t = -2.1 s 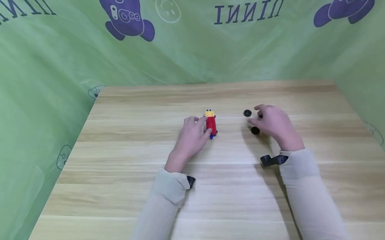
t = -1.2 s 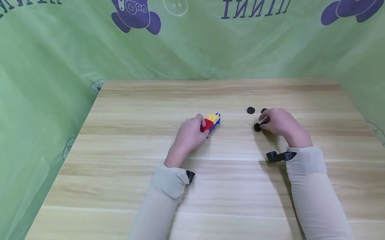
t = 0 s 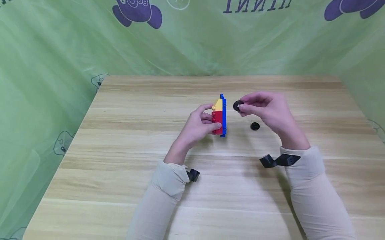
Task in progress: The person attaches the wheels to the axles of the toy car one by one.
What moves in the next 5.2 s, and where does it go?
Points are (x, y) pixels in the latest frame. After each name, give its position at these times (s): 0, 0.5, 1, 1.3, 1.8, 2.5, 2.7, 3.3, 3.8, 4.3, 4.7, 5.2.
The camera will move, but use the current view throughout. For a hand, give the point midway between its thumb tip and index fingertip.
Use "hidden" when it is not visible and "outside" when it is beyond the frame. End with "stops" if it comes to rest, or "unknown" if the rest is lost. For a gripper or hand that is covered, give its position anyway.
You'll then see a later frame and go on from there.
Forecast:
red, yellow and blue toy car: (219, 116) (219, 117) (212, 108) (211, 108) (212, 108) (211, 109) (211, 109) (210, 111) (208, 111) (210, 110) (209, 110) (207, 108)
black toy wheel: (238, 106) (235, 105) (223, 118) (220, 120) (220, 121) (218, 122) (216, 122) (216, 123) (215, 124) (217, 123) (217, 122) (216, 120)
left hand: (217, 115) (217, 115) (210, 108) (209, 107) (212, 108) (210, 105) (209, 106) (209, 107) (207, 107) stops
right hand: (240, 105) (238, 105) (227, 115) (223, 118) (221, 119) (219, 120) (217, 121) (218, 122) (218, 123) (219, 121) (219, 117) (215, 118)

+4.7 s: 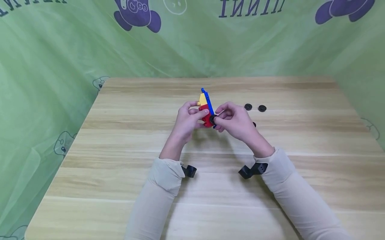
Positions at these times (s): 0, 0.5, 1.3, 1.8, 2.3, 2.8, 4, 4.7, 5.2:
red, yellow and blue toy car: (206, 109) (204, 108) (205, 109) (205, 113) (203, 114) (206, 115) (214, 119) (216, 122) (216, 123)
black toy wheel: (214, 121) (213, 118) (212, 121) (213, 123) (211, 125) (211, 128) (218, 130) (220, 133) (221, 134)
black toy wheel: (253, 125) (253, 125) (253, 125) (252, 125) (252, 126) (236, 118) (230, 101) (225, 108) (224, 109)
left hand: (205, 106) (203, 105) (203, 106) (207, 108) (204, 110) (206, 110) (214, 113) (217, 116) (218, 118)
right hand: (215, 115) (211, 116) (211, 120) (218, 118) (248, 123) (235, 121) (232, 102) (226, 107) (224, 109)

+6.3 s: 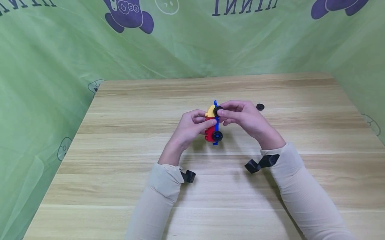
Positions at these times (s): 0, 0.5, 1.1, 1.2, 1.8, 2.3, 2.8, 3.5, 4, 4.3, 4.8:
red, yellow and blue toy car: (212, 124) (213, 124) (214, 125) (214, 125) (213, 124) (213, 125) (213, 125) (212, 125) (211, 128) (211, 127) (207, 117)
black toy wheel: (217, 136) (219, 137) (220, 139) (220, 138) (217, 137) (217, 138) (217, 138) (216, 137) (211, 141) (208, 141) (199, 129)
black toy wheel: (218, 111) (218, 113) (218, 115) (218, 114) (217, 113) (219, 115) (219, 115) (218, 114) (211, 118) (206, 118) (200, 106)
left hand: (215, 119) (216, 121) (217, 122) (217, 121) (215, 120) (214, 121) (215, 121) (214, 121) (217, 125) (215, 124) (206, 112)
right hand: (218, 111) (217, 111) (217, 113) (216, 113) (218, 108) (248, 98) (269, 105) (258, 107) (261, 104) (263, 104) (260, 103)

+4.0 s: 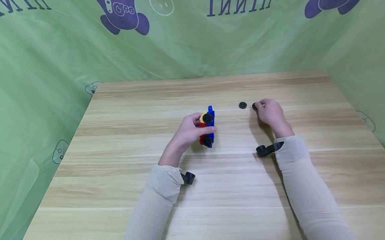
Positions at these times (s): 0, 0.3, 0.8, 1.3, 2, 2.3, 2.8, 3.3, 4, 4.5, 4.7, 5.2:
red, yellow and blue toy car: (208, 127) (208, 127) (204, 117) (207, 114) (210, 118) (211, 118) (212, 119) (212, 120) (216, 123) (213, 120) (210, 119) (213, 120)
black toy wheel: (208, 141) (205, 141) (196, 129) (197, 129) (200, 130) (200, 130) (201, 130) (203, 132) (208, 134) stops
black toy wheel: (208, 118) (202, 118) (197, 106) (200, 104) (202, 106) (203, 106) (204, 106) (204, 108) (208, 112) (203, 110) (199, 110) (202, 110)
black toy wheel: (256, 106) (256, 105) (254, 103) (252, 99) (241, 100) (228, 105) (221, 107) (218, 107) (216, 108) stops
left hand: (214, 124) (212, 124) (202, 112) (206, 113) (208, 117) (208, 118) (209, 119) (209, 120) (212, 118) (209, 116) (208, 115) (211, 115)
right hand: (257, 103) (260, 103) (256, 102) (251, 98) (240, 100) (227, 105) (223, 106) (220, 106) (216, 107) (213, 108) (216, 106) (216, 105)

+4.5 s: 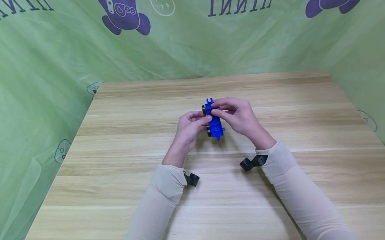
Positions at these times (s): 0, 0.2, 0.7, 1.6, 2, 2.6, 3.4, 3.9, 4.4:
left hand: (210, 115) (208, 114) (212, 115) (218, 119) (217, 117) (215, 116) (218, 118) (217, 118) (214, 116)
right hand: (214, 108) (217, 106) (216, 105) (215, 106) (216, 104) (213, 106) (213, 109) (214, 108) (251, 99)

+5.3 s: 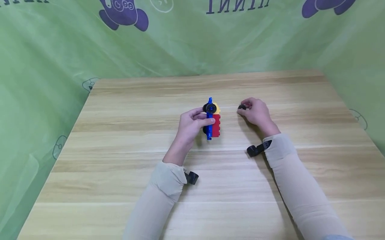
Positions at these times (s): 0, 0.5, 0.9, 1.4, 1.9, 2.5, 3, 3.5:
red, yellow and blue toy car: (212, 120) (212, 120) (209, 115) (205, 113) (202, 110) (202, 111) (201, 112) (205, 112)
black toy wheel: (205, 130) (204, 130) (203, 126) (201, 124) stops
black toy wheel: (205, 109) (204, 108) (200, 105) (195, 103) (191, 102) (190, 102) (190, 103) (195, 103)
black toy wheel: (211, 109) (210, 108) (206, 104) (200, 102) (197, 99) (195, 102) (196, 102) (200, 102)
black toy wheel: (242, 107) (242, 107) (236, 103) (217, 109) (208, 121) (206, 122) (206, 121) (205, 125)
left hand: (211, 114) (210, 114) (206, 109) (201, 107) (200, 104) (199, 104) (198, 103) (201, 104)
right hand: (241, 107) (241, 107) (235, 103) (216, 111) (207, 124) (205, 126) (205, 121) (207, 118)

